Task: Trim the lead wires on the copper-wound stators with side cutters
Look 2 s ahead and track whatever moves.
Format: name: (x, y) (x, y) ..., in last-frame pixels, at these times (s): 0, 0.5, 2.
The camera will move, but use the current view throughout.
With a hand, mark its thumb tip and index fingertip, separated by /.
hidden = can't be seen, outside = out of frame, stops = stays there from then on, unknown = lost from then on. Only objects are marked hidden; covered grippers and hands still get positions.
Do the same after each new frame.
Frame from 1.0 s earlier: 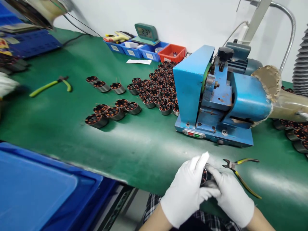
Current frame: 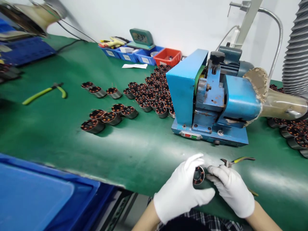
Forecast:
left hand: (205, 183)/(205, 167) (212, 191)/(212, 179) (199, 179)/(204, 169)
right hand: (214, 174)/(207, 172) (217, 175)/(216, 186) (208, 171)/(204, 178)

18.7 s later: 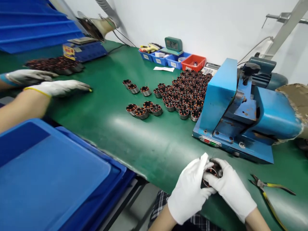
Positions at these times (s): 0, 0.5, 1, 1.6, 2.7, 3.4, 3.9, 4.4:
copper-wound stator: (211, 175) (210, 178) (211, 180) (209, 180) (211, 181) hidden hidden (216, 186)
left hand: (214, 188)/(209, 156) (216, 190)/(206, 153) (219, 192)/(214, 161) (218, 191)/(213, 160) (225, 211)/(216, 164) (219, 185)/(223, 187) (219, 184)/(223, 186) (222, 195)/(222, 178)
right hand: (206, 171)/(207, 160) (209, 166)/(210, 169) (218, 175)/(217, 164) (234, 176)/(232, 178) (242, 201)/(231, 183) (232, 180)/(231, 190) (229, 187)/(218, 183) (235, 186)/(226, 190)

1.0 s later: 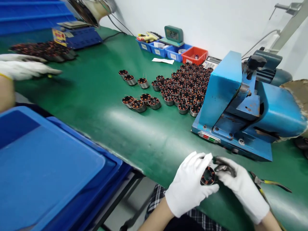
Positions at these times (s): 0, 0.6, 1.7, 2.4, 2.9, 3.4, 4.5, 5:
copper-wound stator: (208, 176) (207, 176) (208, 177) hidden hidden (214, 182) (226, 205) (222, 186)
left hand: (216, 188)/(212, 158) (215, 186)/(212, 156) (221, 207)/(214, 161) (216, 181)/(221, 183) (216, 180)/(220, 182) (219, 191)/(220, 174) (231, 213)/(243, 187) (212, 182)/(230, 179)
right hand: (215, 172)/(215, 160) (232, 172)/(229, 174) (239, 197)/(229, 180) (229, 176)/(227, 186) (226, 183)/(216, 179) (233, 183)/(224, 186) (240, 190)/(235, 199) (230, 178)/(225, 193)

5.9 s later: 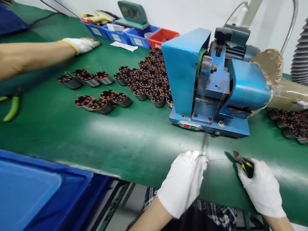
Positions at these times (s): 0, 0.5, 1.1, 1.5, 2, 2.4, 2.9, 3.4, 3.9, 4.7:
copper-wound stator: hidden hidden hidden (194, 170) (217, 182) (229, 190) (233, 192) (230, 199) (231, 195) hidden
yellow-and-black side cutters: (245, 166) (225, 187) (230, 178) (266, 173) (290, 173) (290, 173) (290, 173) (290, 173) (290, 173) (266, 194)
right hand: (239, 166)/(248, 158) (222, 200)/(220, 203) (222, 183)/(218, 185) (266, 176)/(261, 156) (232, 194)/(229, 176) (246, 180)/(245, 185) (239, 188)/(239, 190) (275, 166)/(265, 166) (285, 158)/(277, 153) (249, 198)/(232, 178)

